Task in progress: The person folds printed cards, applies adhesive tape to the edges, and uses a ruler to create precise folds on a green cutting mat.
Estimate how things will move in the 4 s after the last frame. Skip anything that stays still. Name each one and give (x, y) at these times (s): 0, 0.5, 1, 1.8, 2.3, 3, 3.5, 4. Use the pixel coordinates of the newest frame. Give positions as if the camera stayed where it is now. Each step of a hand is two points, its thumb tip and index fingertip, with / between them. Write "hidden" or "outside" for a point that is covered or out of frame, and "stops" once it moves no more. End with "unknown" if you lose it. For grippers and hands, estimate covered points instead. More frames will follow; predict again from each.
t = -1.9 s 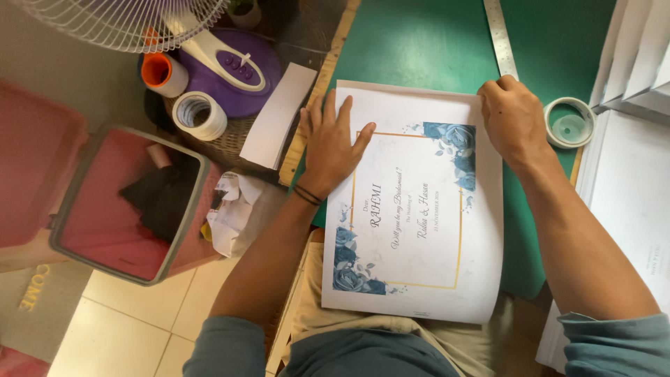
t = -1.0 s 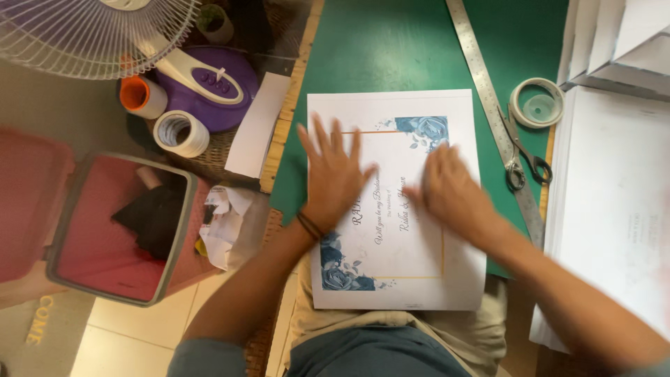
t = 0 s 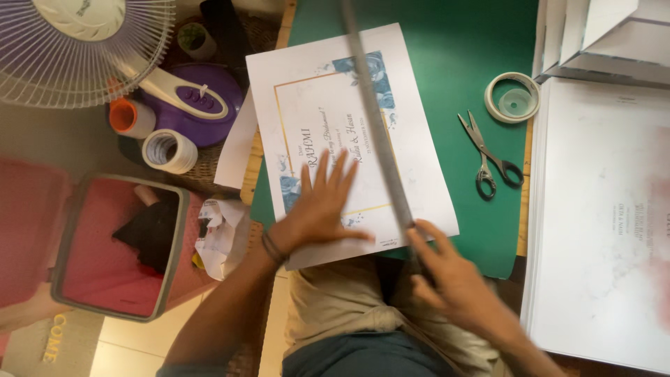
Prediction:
steel ruler: (381, 136) (366, 145) (372, 152) (370, 156) (365, 156) (372, 167) (355, 157) (402, 87)
left hand: (367, 243)/(350, 165) (356, 86)/(335, 46) (358, 80)/(338, 38) (371, 130)/(341, 69) (366, 170)/(346, 98) (369, 163)/(356, 84) (363, 131)/(330, 84) (355, 140)/(337, 97)
right hand: (419, 281)/(414, 230) (382, 266)/(395, 238) (380, 267)/(394, 218) (381, 256)/(394, 220) (494, 223)/(462, 208) (409, 122)/(384, 110) (395, 314)/(402, 264) (448, 248)/(449, 218)

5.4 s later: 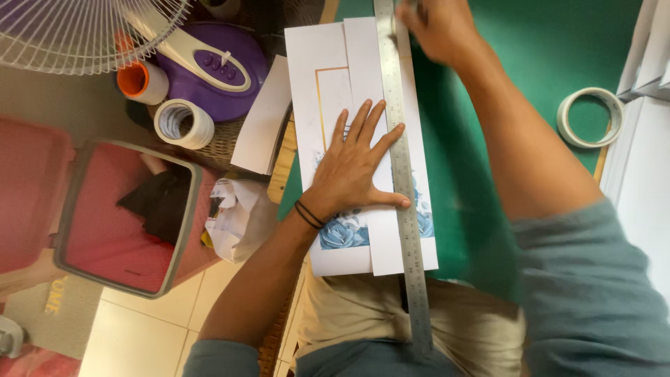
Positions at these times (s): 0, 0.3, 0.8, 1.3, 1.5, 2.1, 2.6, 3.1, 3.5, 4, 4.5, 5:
blue floral printed card: (361, 147) (356, 147) (366, 131) (527, 278) (430, 206) (366, 153) (363, 154) (356, 153) (354, 155) (361, 146) (364, 157) (373, 149)
steel ruler: (402, 173) (404, 188) (483, 235) (480, 179) (480, 179) (492, 182) (430, 178) (423, 181) (424, 183) (433, 190) (424, 192) (428, 184)
small clear round plastic lid: (406, 13) (441, 283) (541, 180) stops
left hand: (410, 214)/(401, 127) (410, 218)/(392, 123) (441, 283)/(438, 190) outside (400, 89)/(390, 60) (364, 69)/(335, 27) (415, 81)/(387, 26) (406, 76)/(388, 24) (405, 73)/(388, 29) (421, 179)/(402, 86) (414, 196)/(404, 89) (417, 190)/(406, 92)
right hand: (402, 13)/(412, 18) (448, 293)/(443, 283) (399, 350)/(403, 332) (606, 325)/(523, 270) (488, 310)/(469, 285) (494, 314)/(491, 254) (417, 296)/(433, 252) (415, 293)/(430, 256) (413, 290)/(435, 245) (420, 281)/(437, 244) (515, 281)/(474, 246) (404, 40)/(397, 38)

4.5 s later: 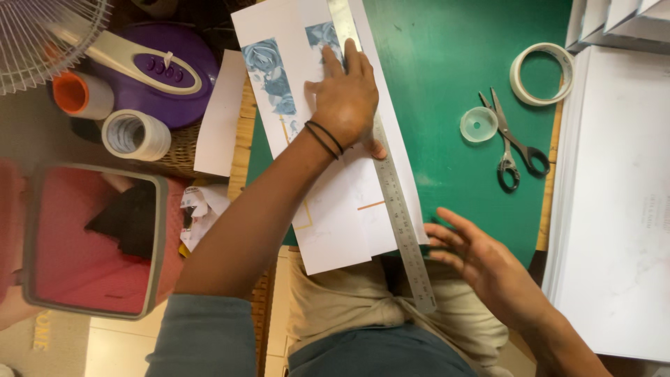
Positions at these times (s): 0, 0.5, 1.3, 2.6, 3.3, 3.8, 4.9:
blue floral printed card: (333, 134) (339, 125) (342, 120) (334, 126) (319, 128) (380, 156) outside
steel ruler: (383, 157) (386, 149) (436, 115) (378, 140) (380, 136) (461, 144) (461, 144)
left hand: (379, 164)/(356, 55) (381, 157)/(358, 58) (395, 144)/(361, 45) (390, 170)/(357, 77) (403, 195)/(382, 108) (412, 299)/(408, 264) (397, 267)/(400, 228)
right hand: (478, 233)/(444, 207) (346, 2)/(345, 3) (496, 247)/(498, 216) unknown

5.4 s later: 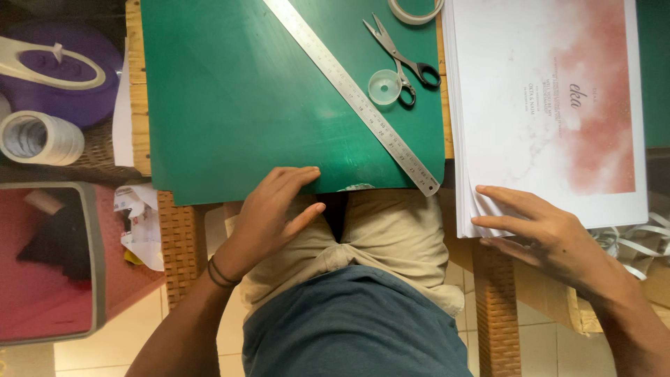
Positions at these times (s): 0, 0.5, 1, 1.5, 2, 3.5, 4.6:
thin white tape roll: (416, 5) (416, 5) (416, 5) outside (306, 71) (373, 226) (372, 220)
white sheets with pink 'eka' print: (550, 110) (550, 107) (557, 134) (214, 210) (221, 194) (219, 165) (216, 161)
left hand: (322, 207)/(317, 172) (322, 203)/(317, 167) (347, 220)/(367, 170) (86, 248)/(98, 228) (72, 209)/(67, 192) (239, 9)/(234, 14) (256, 30)/(249, 17)
right hand: (489, 244)/(476, 222) (491, 233)/(482, 210) (399, 224)/(386, 218) (417, 17)/outside (326, 103)/(325, 95) (375, 216)/(369, 203) (369, 210)/(364, 196)

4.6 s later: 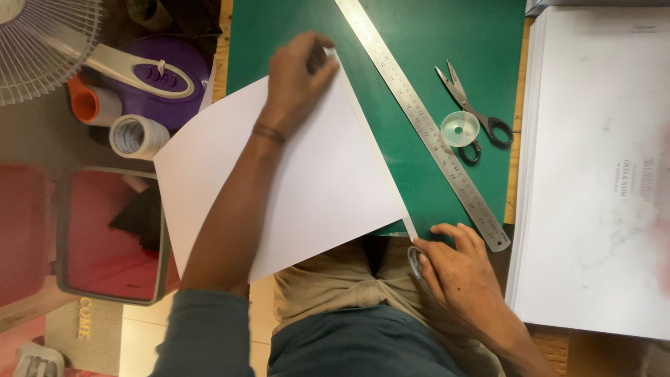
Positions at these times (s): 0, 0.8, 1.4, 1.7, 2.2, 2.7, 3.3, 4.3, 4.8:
black-handled scissors: (471, 111) (471, 111) (471, 129) (493, 124) (472, 200) (474, 140) (457, 121) stops
thin white tape roll: (421, 268) (413, 234) (415, 217) (411, 215) (415, 217) (407, 219) (462, 209) (389, 244) (416, 260)
small clear round plastic lid: (460, 129) (460, 129) (496, 107) (527, 110) (529, 83) stops
white sheets with pink 'eka' print: (281, 173) (280, 183) (275, 183) (275, 185) (273, 184) (271, 183) (275, 185) (273, 182) (274, 177)
left hand: (339, 65)/(334, 54) (410, 213)/(411, 202) (407, 191)/(399, 209) (404, 190)/(399, 208) (410, 194)/(402, 199) (402, 192)/(399, 197) (412, 225)/(412, 205) (376, 198)/(381, 202) (327, 50)/(323, 51)
right hand: (419, 256)/(417, 240) (458, 167)/(469, 149) (487, 154)/(499, 127) (509, 148)/(500, 118) (510, 201)/(477, 179) (496, 165)/(491, 131) (438, 241)/(440, 233) (404, 268)/(394, 261) (417, 262)/(418, 244)

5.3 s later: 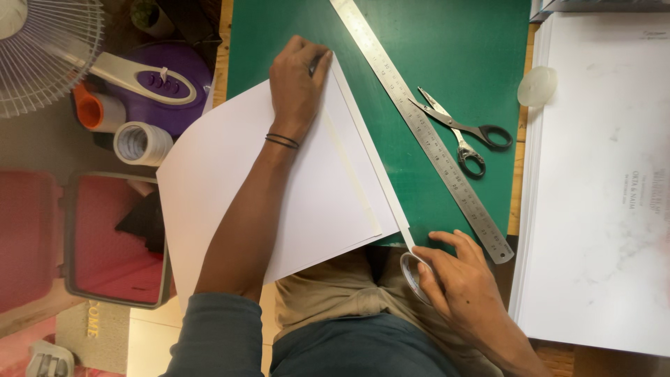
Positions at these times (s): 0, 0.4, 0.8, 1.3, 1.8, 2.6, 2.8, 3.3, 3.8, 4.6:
black-handled scissors: (461, 129) (461, 129) (461, 129) (461, 129) (459, 132) (453, 232) (482, 207) (404, 166) stops
thin white tape roll: (419, 276) (417, 278) (417, 270) (418, 268) (411, 262) (432, 232) (427, 225) (404, 221) (545, 67) (508, 65)
white sheets with pink 'eka' print: (281, 178) (282, 175) (282, 175) (276, 187) (279, 191) (275, 191) (278, 192) (270, 194) (270, 195) (272, 199)
left hand: (330, 52)/(327, 54) (332, 48)/(321, 44) (334, 45)/(319, 35) (405, 257)/(416, 232) (416, 235)/(418, 227) (415, 212)/(407, 212) (413, 206)/(404, 211) (402, 201)/(402, 198) (399, 234)/(374, 169) (380, 272)/(384, 215)
right hand: (421, 266)/(416, 251) (422, 267)/(418, 253) (420, 262)/(418, 249) (425, 267)/(421, 248) (477, 174)/(491, 148) (527, 218)/(482, 191) (554, 210)/(518, 179) (428, 230)/(426, 222) (519, 108)/(517, 93) (407, 164)/(399, 126)

